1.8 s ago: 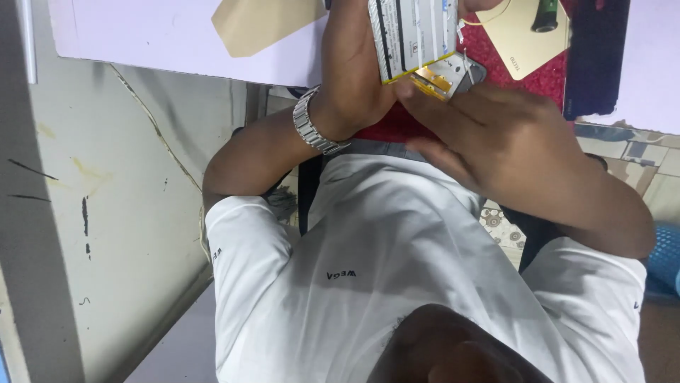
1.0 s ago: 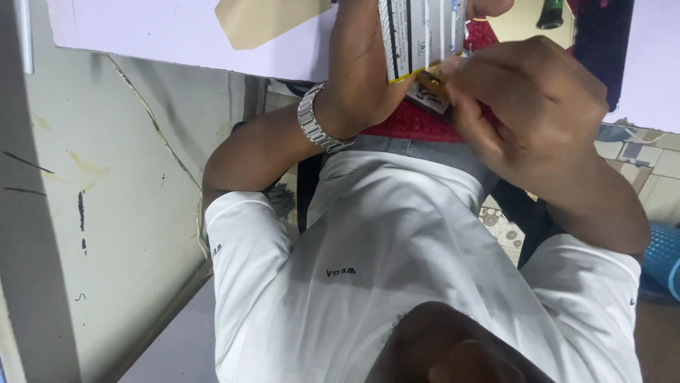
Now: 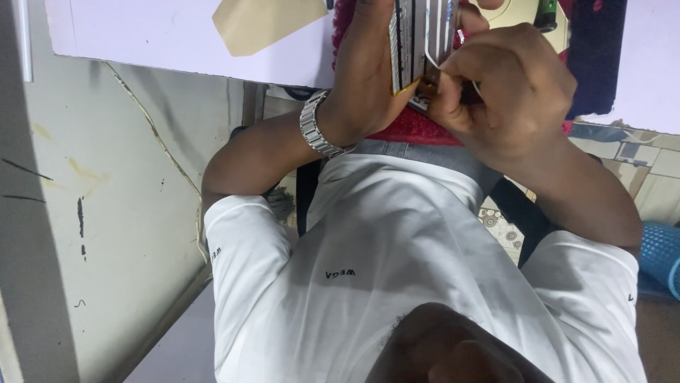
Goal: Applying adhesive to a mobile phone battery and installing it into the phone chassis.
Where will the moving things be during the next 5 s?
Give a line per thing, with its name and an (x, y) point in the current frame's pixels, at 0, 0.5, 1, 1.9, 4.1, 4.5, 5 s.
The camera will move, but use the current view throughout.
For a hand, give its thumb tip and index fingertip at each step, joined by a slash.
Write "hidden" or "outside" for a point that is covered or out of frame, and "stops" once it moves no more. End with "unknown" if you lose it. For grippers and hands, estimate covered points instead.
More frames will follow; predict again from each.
silver phone battery with yellow ends and black stripes: (423, 34) (427, 29) (432, 29) (419, 39) (408, 32) (393, 29) (406, 36)
thin white adhesive backing strip: (448, 23) (456, 23) (462, 22) (449, 25) (441, 25) (430, 19) (442, 24)
left hand: (448, 45)/outside (424, 63)/outside (458, 32)/outside (407, 4)/(474, 16) (424, 59)/outside (412, 46)/outside (415, 26)/outside

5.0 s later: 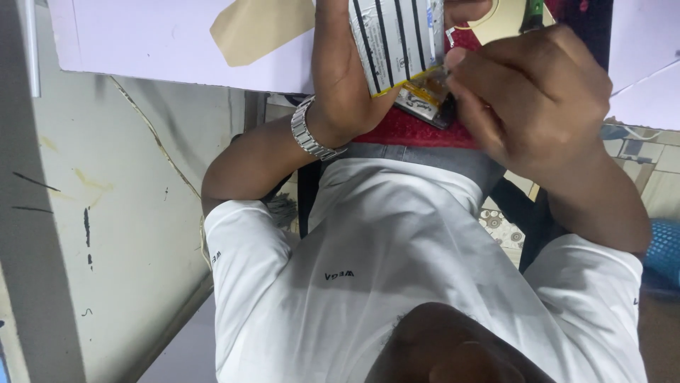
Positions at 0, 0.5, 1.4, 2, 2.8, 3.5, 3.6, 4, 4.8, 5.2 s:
silver phone battery with yellow ends and black stripes: (397, 38) (403, 14) (400, 16) (401, 21) (414, 41) (404, 33) (404, 30) (396, 13) (411, 34) (424, 37)
thin white adhesive backing strip: (431, 26) outside (434, 3) (428, 11) (432, 27) (429, 28) (436, 17) hidden hidden hidden
left hand: (405, 29)/outside outside outside (397, 36)/outside (359, 87)/outside (348, 60)/outside (346, 54)/outside outside (403, 42)/outside outside
right hand: (454, 75)/(457, 57) (441, 60)/(446, 50) (452, 46)/(452, 46) (453, 46)/(455, 43) (433, 52)/(443, 53) (452, 41)/(468, 46) (465, 38)/(484, 43) (661, 32)/(647, 42) (464, 39)/(464, 37) (458, 36)/(459, 32)

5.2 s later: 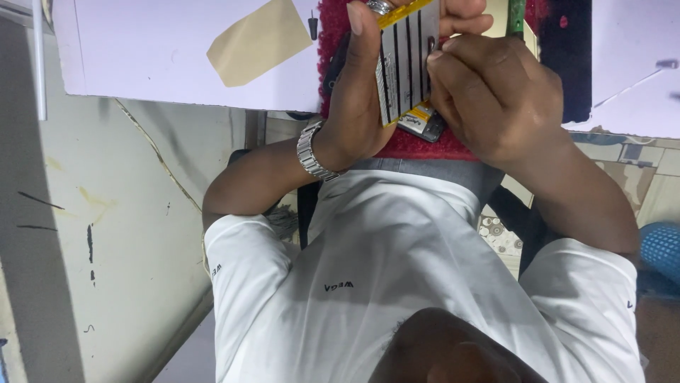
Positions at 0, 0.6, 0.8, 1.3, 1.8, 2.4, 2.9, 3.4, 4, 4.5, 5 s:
silver phone battery with yellow ends and black stripes: (407, 62) (410, 62) (412, 63) (420, 65) (425, 70) (426, 76) (426, 85) (434, 96) (418, 79) (414, 67) (392, 44)
left hand: (349, 16)/outside (360, 26)/outside (356, 18)/outside (373, 31)/outside (387, 54)/(446, 16) (382, 56)/(449, 21) (392, 52)/(452, 25) (416, 67)/(478, 27) (366, 13)/(467, 42) (361, 5)/(466, 26) outside/(448, 4)
right hand: (440, 60)/(440, 57) (441, 64)/(448, 57) (443, 60)/(447, 55) (452, 53)/(451, 54) (457, 58)/(454, 69) (462, 68)/(460, 68) (489, 55)/(484, 55) (493, 45)/(498, 48) (453, 57)/(467, 72) (459, 63)/(486, 47) (442, 96)/(418, 90)

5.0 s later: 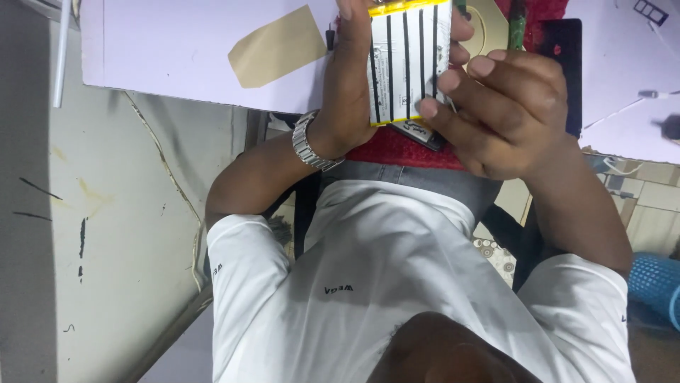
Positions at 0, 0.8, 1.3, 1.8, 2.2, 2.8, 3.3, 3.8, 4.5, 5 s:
silver phone battery with yellow ends and black stripes: (409, 62) (410, 69) (438, 67) (428, 119) (426, 119) (402, 103) (423, 43) (436, 69) (461, 101) (464, 115)
yellow and silver glue tube: (671, 128) (671, 128) (671, 128) (671, 128) (671, 128) (671, 128) (644, 120) (575, 58) (568, 52) (593, 61)
left hand: (340, 7)/(459, 32) (336, 40)/outside (379, 38)/(483, 13) (442, 123)/(477, 101) (390, 179)/(455, 81) (376, 68)/(438, 66) outside (378, 21)/(490, 26) (410, 46)/(503, 68) (417, 61)/(496, 78)
right hand: (448, 112)/(427, 105) (453, 133)/(442, 81) (501, 67)/(408, 68) (496, 170)/(438, 142) (500, 218)/(484, 167) (662, 170)/outside (631, 146)/(625, 151) (514, 102)/(612, 2) (607, 36)/(624, 86) (568, 51)/(517, 49)

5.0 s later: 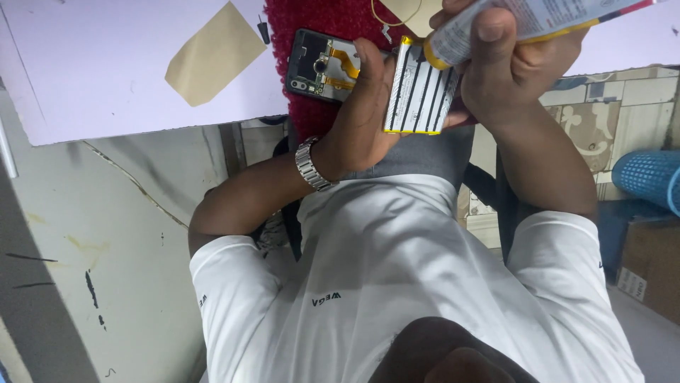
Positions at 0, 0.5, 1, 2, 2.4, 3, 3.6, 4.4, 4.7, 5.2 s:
silver phone battery with yellow ends and black stripes: (422, 88) (419, 88) (420, 89) (422, 90) (419, 90) (419, 89) (414, 88) (409, 77) (400, 64) (398, 64)
yellow and silver glue tube: (526, 21) (533, 19) (507, 12) (521, 39) (534, 37) (527, 46) (532, 53) outside outside (502, 49)
left hand: (361, 49)/(446, 39) (368, 50)/(451, 44) (363, 48)/(457, 44) (374, 48)/(463, 49) (365, 47)/(460, 40) (366, 49)/(460, 43) (357, 50)/(455, 35) (342, 43)/(444, 27) (322, 24)/(459, 2) (326, 27)/outside
right hand: (499, 17)/(454, 15) (492, 14)/(456, 27) outside/(481, 5) (496, 18)/(463, 8) (513, 15)/(478, 4) (522, 45)/(470, 10) (542, 85)/(477, 10) (537, 36)/outside (489, 14)/outside (488, 15)/(457, 12)

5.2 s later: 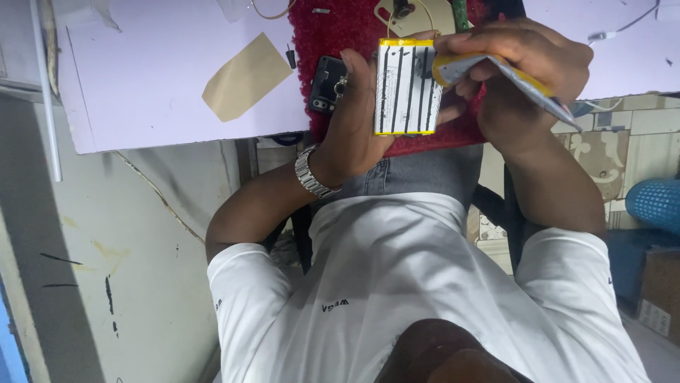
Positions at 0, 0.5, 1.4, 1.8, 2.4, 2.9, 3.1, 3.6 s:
yellow and silver glue tube: (499, 74) (493, 78) (472, 116) (468, 118) (460, 134) (471, 120) (475, 119) (578, 32)
left hand: (346, 55)/(432, 32) (347, 60)/(429, 38) (336, 53)/(417, 29) (343, 52)/(424, 33) (339, 56)/(446, 30) (361, 63)/(462, 49) (362, 64)/(454, 47) (346, 56)/(442, 31)
right hand: (486, 46)/(460, 43) (478, 50)/(450, 48) (440, 95)/(427, 79) (428, 95)/(420, 83) (417, 122)/(413, 100) (440, 99)/(428, 83) (437, 130)/(434, 84) (552, 25)/(508, 22)

